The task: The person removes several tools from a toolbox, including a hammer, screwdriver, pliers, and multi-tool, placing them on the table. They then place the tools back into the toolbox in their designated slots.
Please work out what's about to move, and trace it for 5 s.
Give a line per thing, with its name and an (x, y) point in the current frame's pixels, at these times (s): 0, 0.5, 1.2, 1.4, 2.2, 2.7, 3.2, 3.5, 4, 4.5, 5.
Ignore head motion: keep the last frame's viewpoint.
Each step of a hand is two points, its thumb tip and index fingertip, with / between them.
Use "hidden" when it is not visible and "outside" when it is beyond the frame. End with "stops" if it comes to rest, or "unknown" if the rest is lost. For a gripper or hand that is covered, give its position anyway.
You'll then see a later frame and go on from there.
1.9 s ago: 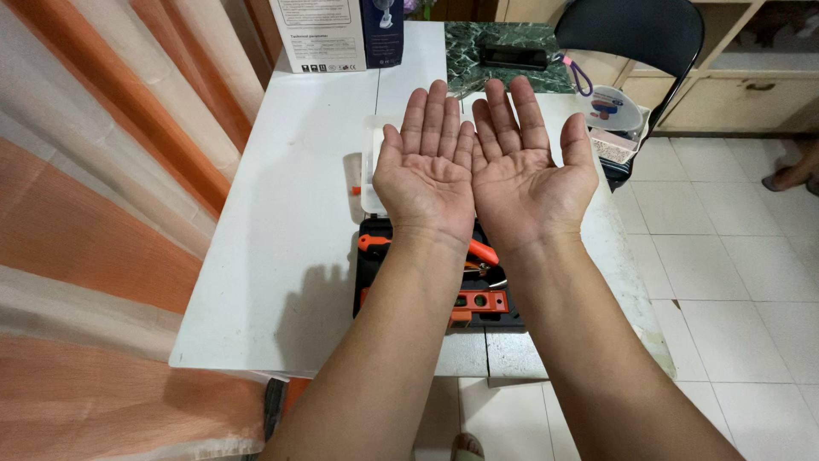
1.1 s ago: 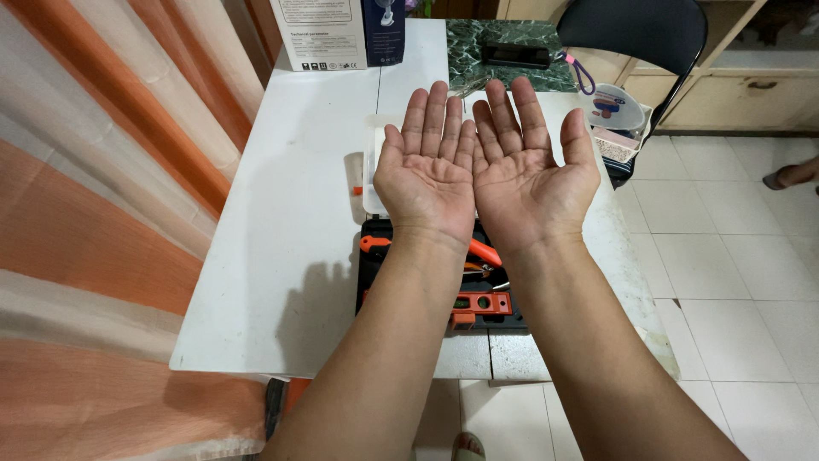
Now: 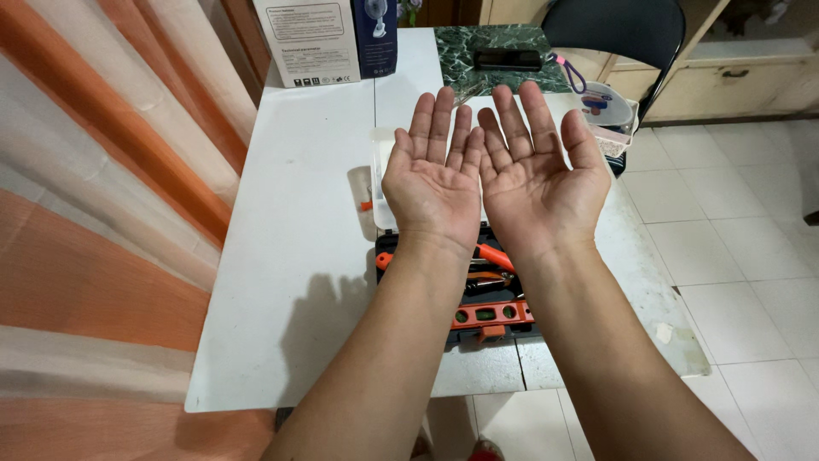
orange and black claw hammer: (494, 256) (494, 256) (474, 227) (464, 221) (461, 211) (462, 207) (471, 205) (493, 197) (550, 208) (583, 228) (596, 240)
left hand: (398, 137)/(432, 98) (440, 126)/(436, 103) (450, 202)/(452, 181) (435, 232)/(446, 207) (431, 214)/(441, 199) (432, 216)/(444, 200) (446, 214)/(452, 193) (468, 213)/(479, 187) (538, 230)/(530, 214) (592, 252)/(570, 243) (602, 263)/(585, 256)
right hand: (575, 116)/(529, 87) (485, 139)/(469, 115) (474, 234)/(469, 201) (471, 239)/(466, 204) (477, 220)/(464, 193) (476, 226)/(466, 197) (479, 222)/(472, 202) (494, 215)/(495, 196) (569, 221)/(551, 208) (588, 231)/(575, 218) (578, 246)/(594, 226)

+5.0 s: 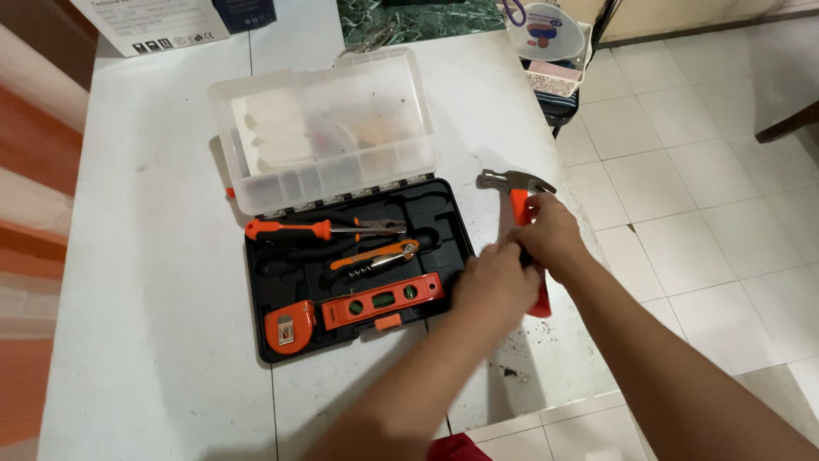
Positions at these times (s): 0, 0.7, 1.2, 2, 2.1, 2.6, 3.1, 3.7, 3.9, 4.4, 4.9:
orange and black screwdriver: (322, 230) (322, 230) (321, 229) (322, 230) (330, 213) (463, 193) (500, 246) (498, 246) (493, 248) (490, 257) (490, 257)
left hand: (534, 271)/(515, 256) (433, 245)/(443, 224) (305, 243)/(324, 221) (299, 243)/(307, 220) (299, 232)/(309, 203) (465, 202)/(455, 195) (503, 259)/(495, 238) (499, 253)/(498, 228) (488, 242)/(489, 211) (397, 241)/(402, 216) (316, 245)/(329, 218)
right hand: (511, 235)/(531, 203) (514, 247)/(528, 222) (395, 238)/(382, 213) (380, 234)/(373, 217) (375, 211)/(379, 186) (472, 172)/(469, 169) (491, 234)/(497, 228) (498, 242)/(501, 240) (492, 219)/(491, 204) (407, 225)/(399, 205) (364, 241)/(347, 217)

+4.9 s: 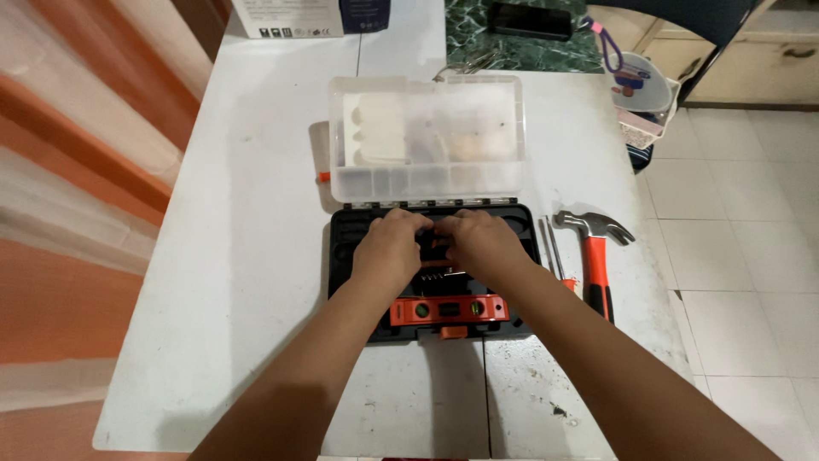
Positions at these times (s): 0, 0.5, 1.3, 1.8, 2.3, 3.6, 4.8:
black-handled pliers: (421, 234) (429, 236) (436, 229) (472, 202) (571, 224) (586, 261) (593, 268)
orange multi-tool with corkscrew: (436, 268) (436, 268) (436, 268) (436, 268) (436, 268) (436, 268) (464, 270)
left hand: (414, 248)/(429, 225) (418, 253)/(431, 227) (408, 241)/(422, 221) (456, 217)/(450, 207) (573, 243)/(558, 239) (593, 289)/(578, 276) (464, 262)/(469, 247)
right hand: (453, 253)/(440, 227) (457, 252)/(445, 232) (464, 244)/(457, 237) (503, 206)/(528, 164) (577, 243)/(581, 224) (596, 265)/(597, 256) (474, 272)/(474, 246)

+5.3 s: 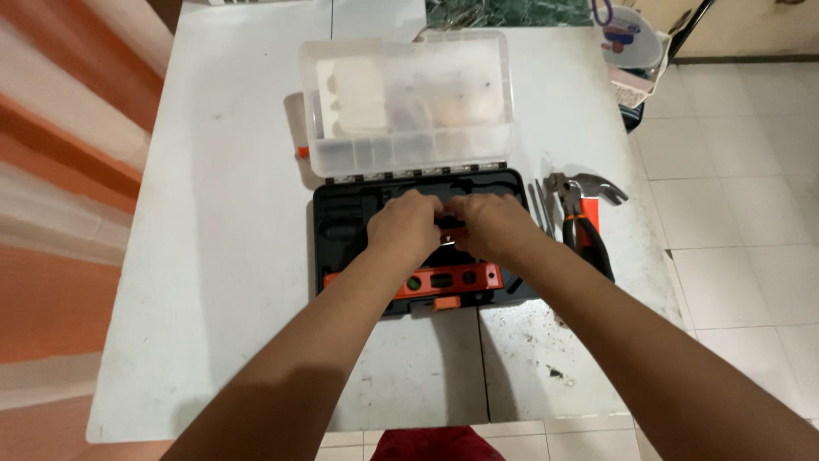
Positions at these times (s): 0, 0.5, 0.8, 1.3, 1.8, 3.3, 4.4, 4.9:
orange multi-tool with corkscrew: (447, 237) (451, 234) (448, 234) (447, 234) (475, 213) (641, 244) (624, 259) (624, 259)
left hand: (431, 232)/(440, 214) (436, 254)/(438, 223) (433, 257)/(432, 230) (433, 257)/(433, 224) (461, 238)/(458, 207) (623, 248)/(612, 217) (498, 217)/(502, 182) (432, 228)/(435, 200)
right hand: (455, 241)/(448, 216) (459, 245)/(449, 222) (459, 246)/(452, 228) (459, 248)/(450, 226) (485, 233)/(473, 206) (629, 230)/(630, 218) (515, 202)/(517, 171) (439, 221)/(439, 202)

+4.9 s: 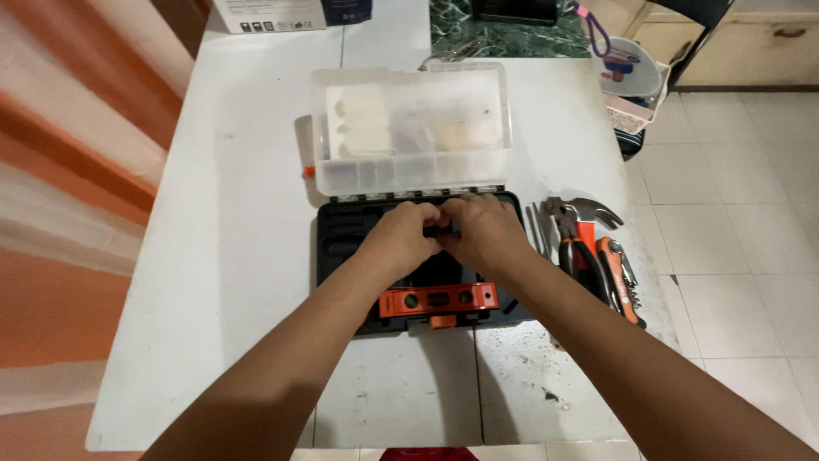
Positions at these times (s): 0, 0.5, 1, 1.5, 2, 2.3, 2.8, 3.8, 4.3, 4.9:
orange tape measure: (347, 305) (347, 305) (349, 308) (351, 305) (360, 282) (412, 248) (542, 230) (573, 229) stops
left hand: (437, 249)/(440, 222) (393, 281)/(397, 258) (366, 333)/(371, 282) (355, 314)/(365, 285) (369, 313)/(366, 266) (418, 281)/(424, 232) (538, 248)/(567, 225) (584, 257)/(610, 244) (545, 248)/(587, 221) (441, 255)/(461, 225)
right hand: (443, 242)/(444, 223) (406, 287)/(406, 259) (401, 299)/(398, 281) (404, 288)/(404, 284) (412, 267)/(410, 268) (462, 240)/(464, 236) (591, 247)/(597, 247) (606, 262)/(615, 261) (606, 251)/(612, 220) (476, 268)/(479, 232)

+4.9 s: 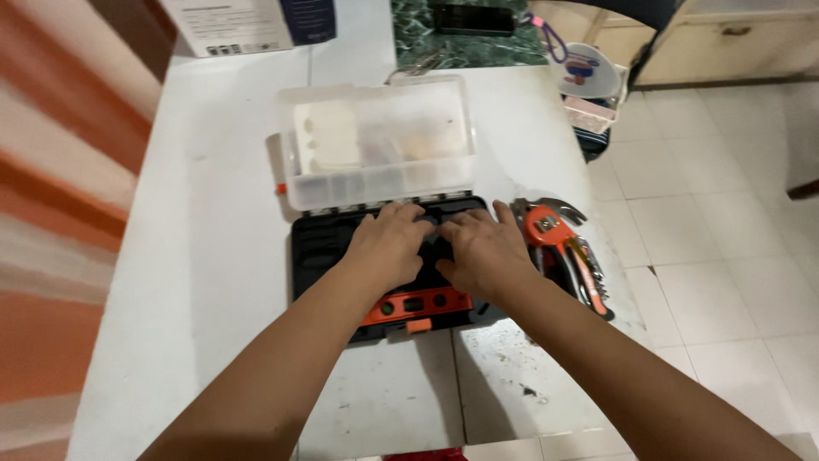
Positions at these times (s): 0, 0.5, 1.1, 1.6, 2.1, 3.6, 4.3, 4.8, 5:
orange spirit level: (413, 305) (413, 304) (411, 305) (411, 305) (414, 275) (551, 274) (512, 301) stops
left hand: (410, 260)/(428, 230) (382, 297)/(397, 272) (391, 332)/(390, 297) (393, 332)/(397, 289) (389, 297)/(398, 267) (491, 280)/(520, 248) (452, 274)/(481, 234) (347, 275)/(360, 223) (343, 277)/(359, 224)
right hand: (444, 270)/(446, 235) (430, 312)/(412, 277) (440, 327)/(420, 283) (441, 318)/(424, 290) (449, 289)/(427, 259) (521, 269)/(545, 262) (499, 261)/(513, 237) (460, 272)/(461, 214) (460, 273)/(459, 219)

